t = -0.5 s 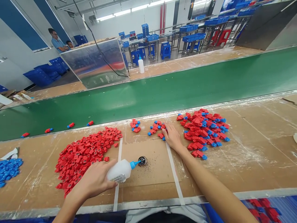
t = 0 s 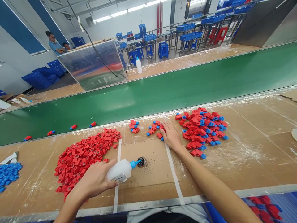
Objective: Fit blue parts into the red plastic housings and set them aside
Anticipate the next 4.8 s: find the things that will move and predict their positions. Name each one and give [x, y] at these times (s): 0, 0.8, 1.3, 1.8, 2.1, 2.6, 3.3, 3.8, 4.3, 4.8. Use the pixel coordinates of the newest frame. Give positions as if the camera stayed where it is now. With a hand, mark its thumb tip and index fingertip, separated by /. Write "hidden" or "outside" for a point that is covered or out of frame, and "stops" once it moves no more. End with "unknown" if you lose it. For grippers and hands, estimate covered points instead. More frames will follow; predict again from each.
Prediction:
white glue bottle with blue nozzle: [120, 172] [120, 172] [121, 171] [120, 172] [121, 172] [119, 176] outside outside [2, 196] [2, 196]
red and blue plastic part: [93, 125] [93, 125] [93, 125] [93, 125] [93, 125] [93, 125] [94, 132] [75, 150] [160, 197] [151, 181]
left hand: [116, 181]/[118, 165] [116, 182]/[117, 168] [115, 182]/[118, 166] [114, 185]/[116, 170] [115, 185]/[117, 168] [115, 189]/[120, 171] outside outside [56, 198]/[55, 197] [89, 189]/[88, 180]
right hand: [162, 129]/[161, 123] [155, 136]/[159, 124] [153, 137]/[156, 123] [153, 137]/[156, 125] [154, 137]/[156, 125] [155, 136]/[157, 124] [119, 126]/[116, 124] [127, 133]/[128, 129] [178, 175]/[175, 164] [169, 169]/[168, 162]

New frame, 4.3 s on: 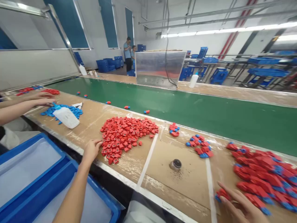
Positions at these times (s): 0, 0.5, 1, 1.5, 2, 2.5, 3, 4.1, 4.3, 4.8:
red and blue plastic part: [223, 195] [217, 175] [190, 156] [183, 156] [181, 157] [179, 171] [177, 176] outside stops
red plastic housing: hidden [132, 144] [173, 179] [176, 182] [177, 182] [177, 184] [175, 188] [296, 215] stops
red and blue plastic part: [147, 112] [147, 112] [147, 112] [147, 112] [147, 112] [147, 112] [147, 112] [147, 112] [180, 120] [191, 138]
red plastic housing: hidden hidden hidden hidden hidden hidden hidden [144, 142] [149, 150] [158, 162]
left hand: [104, 139]/[102, 138] [134, 147]/[130, 142] [177, 182]/[175, 176] [180, 183]/[176, 177] [178, 183]/[176, 177] [178, 185]/[178, 179] [175, 185]/[177, 186] [146, 143]/[144, 145] [151, 151]/[151, 151] [161, 165]/[161, 163]
right hand: [222, 197]/[216, 186] [214, 183]/[210, 177] [192, 166]/[189, 162] [189, 164]/[185, 161] [188, 166]/[185, 161] [184, 179]/[179, 174] [183, 184]/[175, 180] [193, 120]/[194, 122] [179, 117]/[182, 118] [190, 138]/[186, 134]

